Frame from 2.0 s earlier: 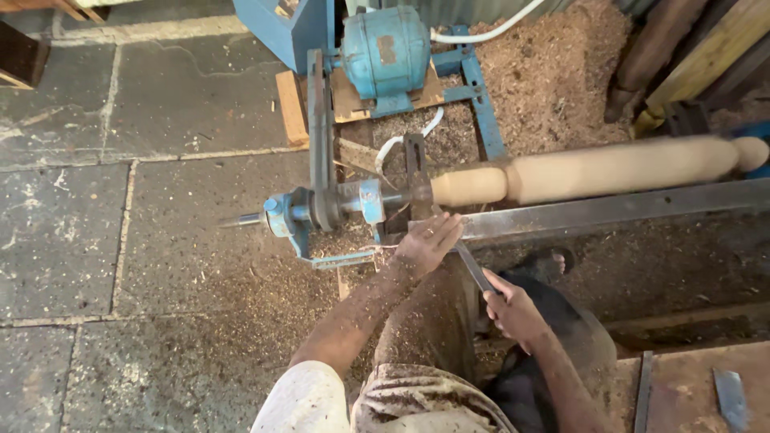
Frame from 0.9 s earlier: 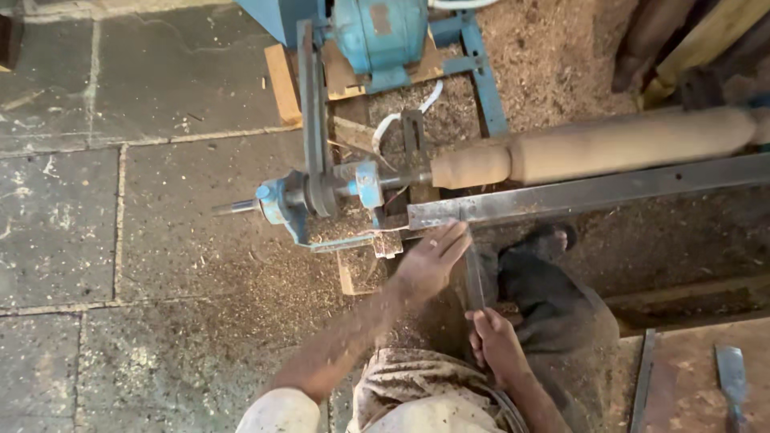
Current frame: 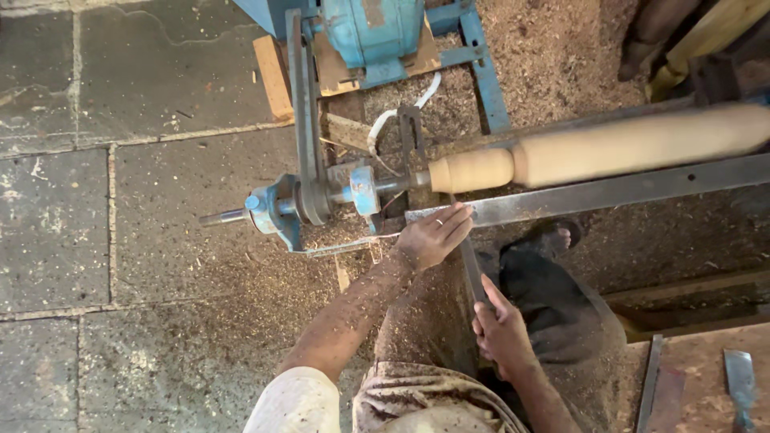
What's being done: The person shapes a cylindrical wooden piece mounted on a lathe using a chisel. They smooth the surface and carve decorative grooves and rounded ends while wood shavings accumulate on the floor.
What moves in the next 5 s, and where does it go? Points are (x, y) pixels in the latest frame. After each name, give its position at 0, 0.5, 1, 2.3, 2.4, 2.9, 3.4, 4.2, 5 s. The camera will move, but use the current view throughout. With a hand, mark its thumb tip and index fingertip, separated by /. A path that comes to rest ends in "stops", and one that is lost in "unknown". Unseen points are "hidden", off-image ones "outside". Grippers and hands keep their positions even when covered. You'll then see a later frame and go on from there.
right hand: (476, 309)/(480, 279) (466, 311)/(473, 283) (478, 309)/(483, 279) (479, 306)/(483, 276) (479, 309)/(483, 278) (480, 308)/(485, 279) (483, 308)/(489, 278) (481, 306)/(484, 278) (494, 301)/(492, 271)

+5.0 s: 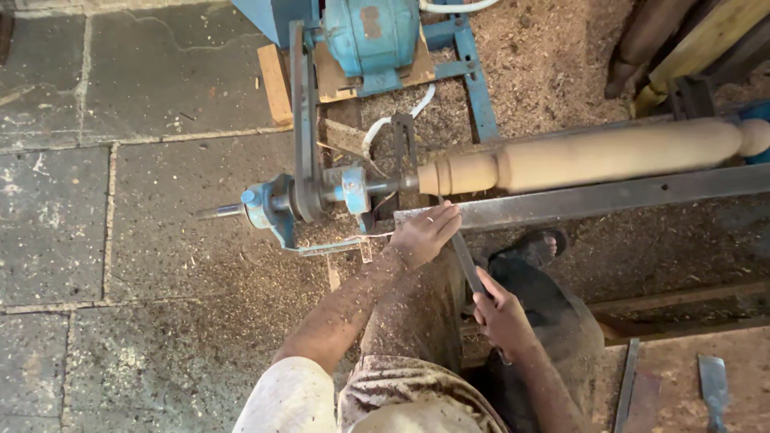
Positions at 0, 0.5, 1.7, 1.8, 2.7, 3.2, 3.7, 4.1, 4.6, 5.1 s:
long steel turning chisel: (468, 266) (477, 263) (486, 260) (483, 262) (472, 268) (497, 274) (446, 311) (477, 273) (475, 266) (482, 264)
left hand: (448, 233)/(458, 217) (453, 233)/(465, 217) (457, 234)/(470, 216) (456, 235)/(470, 216) (458, 235)/(473, 217) (462, 251)/(474, 227) (448, 320)/(435, 300) (454, 277)/(467, 257) (457, 242)/(478, 231) (459, 240)/(479, 229)
right hand: (475, 299)/(474, 271) (486, 296)/(484, 269) (496, 292)/(491, 263) (492, 293)/(488, 265) (470, 297)/(474, 268) (503, 299)/(506, 272) (465, 321)/(460, 292) (474, 312)/(465, 315) (470, 300)/(479, 275) (483, 298)/(485, 269)

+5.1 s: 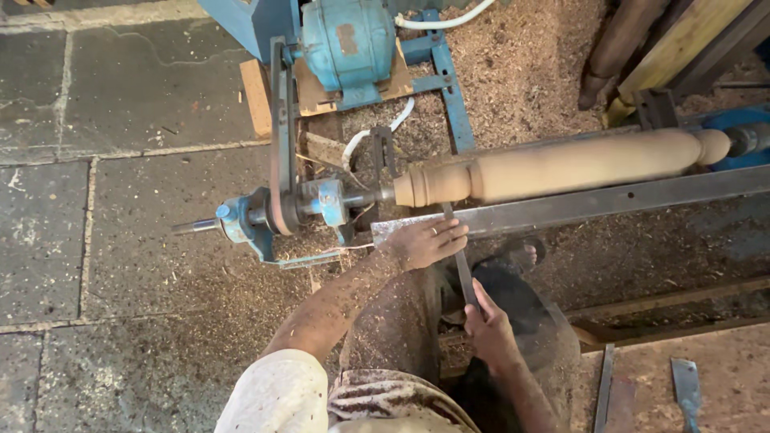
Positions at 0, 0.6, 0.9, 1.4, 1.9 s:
long steel turning chisel: (464, 274) (473, 271) (479, 269) (487, 262) (458, 277)
right hand: (465, 307)/(468, 279) (482, 304)/(481, 274) (489, 299)/(490, 270) (504, 286)/(499, 259) (501, 305)/(498, 299)

